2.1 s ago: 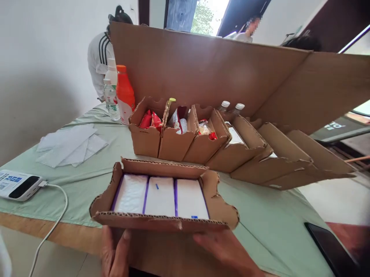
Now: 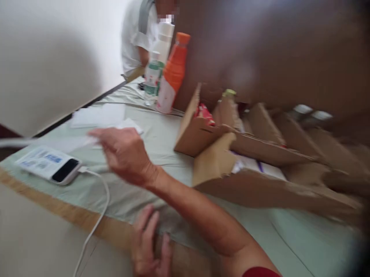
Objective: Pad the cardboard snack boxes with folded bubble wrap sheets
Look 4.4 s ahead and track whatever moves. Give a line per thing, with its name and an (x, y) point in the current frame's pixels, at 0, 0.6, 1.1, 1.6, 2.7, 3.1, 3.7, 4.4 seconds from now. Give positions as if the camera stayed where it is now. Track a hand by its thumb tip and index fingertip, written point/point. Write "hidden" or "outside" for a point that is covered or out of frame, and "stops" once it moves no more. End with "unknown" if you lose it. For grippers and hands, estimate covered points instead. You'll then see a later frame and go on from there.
bubble wrap sheet: (72, 143) outside (241, 251) (236, 248) (237, 252) outside (257, 270) (256, 268)
left hand: (162, 234)/(158, 216) (236, 267)/(223, 253) (209, 226)/(199, 206) (220, 248)/(223, 233) (201, 219)/(203, 208) (227, 254)/(238, 259) (233, 260)/(208, 231) (234, 272)/(233, 260)
right hand: (107, 140)/(92, 133) (278, 276)/(258, 265) (288, 242)/(277, 228) (245, 258)/(236, 236) (268, 245)/(263, 241) outside outside/(269, 265) outside/(263, 271)

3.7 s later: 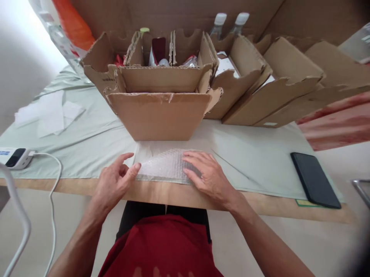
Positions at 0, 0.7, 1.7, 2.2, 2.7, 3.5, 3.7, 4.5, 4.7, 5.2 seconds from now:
cardboard box with white and purple packs: (162, 106) (162, 106) (162, 106) (162, 106) (162, 106) (162, 106) (165, 110) (123, 20) outside (126, 119)
bubble wrap sheet: (165, 165) (163, 164) (176, 171) (167, 50) (163, 92) stops
left hand: (142, 164)/(137, 157) (134, 167)/(138, 162) (146, 164)/(148, 162) (116, 65)/(125, 64) (134, 92)/(136, 106) (128, 112)/(107, 85) (131, 105)/(126, 87) unknown
right hand: (185, 167)/(179, 161) (190, 170)/(183, 169) (199, 166)/(197, 167) (208, 43)/(208, 46) (183, 90)/(196, 87) (215, 101)/(223, 83) (199, 103)/(204, 88) unknown

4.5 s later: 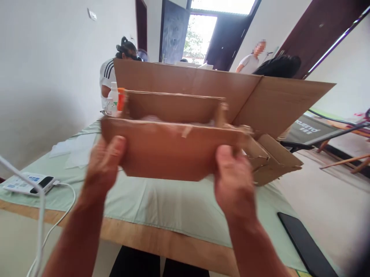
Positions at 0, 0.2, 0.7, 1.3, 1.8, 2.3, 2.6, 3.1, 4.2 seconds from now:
cardboard box with white and purple packs: (171, 138) (174, 129) (148, 167) (86, 170) (111, 135) (119, 135) (119, 135) (119, 135) hidden
left hand: (127, 129)/(130, 111) (130, 123)/(130, 103) (110, 174)/(103, 155) (84, 188)/(46, 187) (113, 149)/(95, 144) (128, 165)/(126, 159) (135, 199)/(129, 185) (184, 241)/(182, 213) (218, 151)/(218, 148)
right hand: (224, 139)/(215, 122) (227, 136)/(220, 122) (176, 161)/(178, 148) (112, 150)/(123, 138) (124, 170)/(119, 169) (125, 169)/(120, 171) (125, 170)/(121, 170) (184, 213)/(175, 214) (266, 183)/(266, 172)

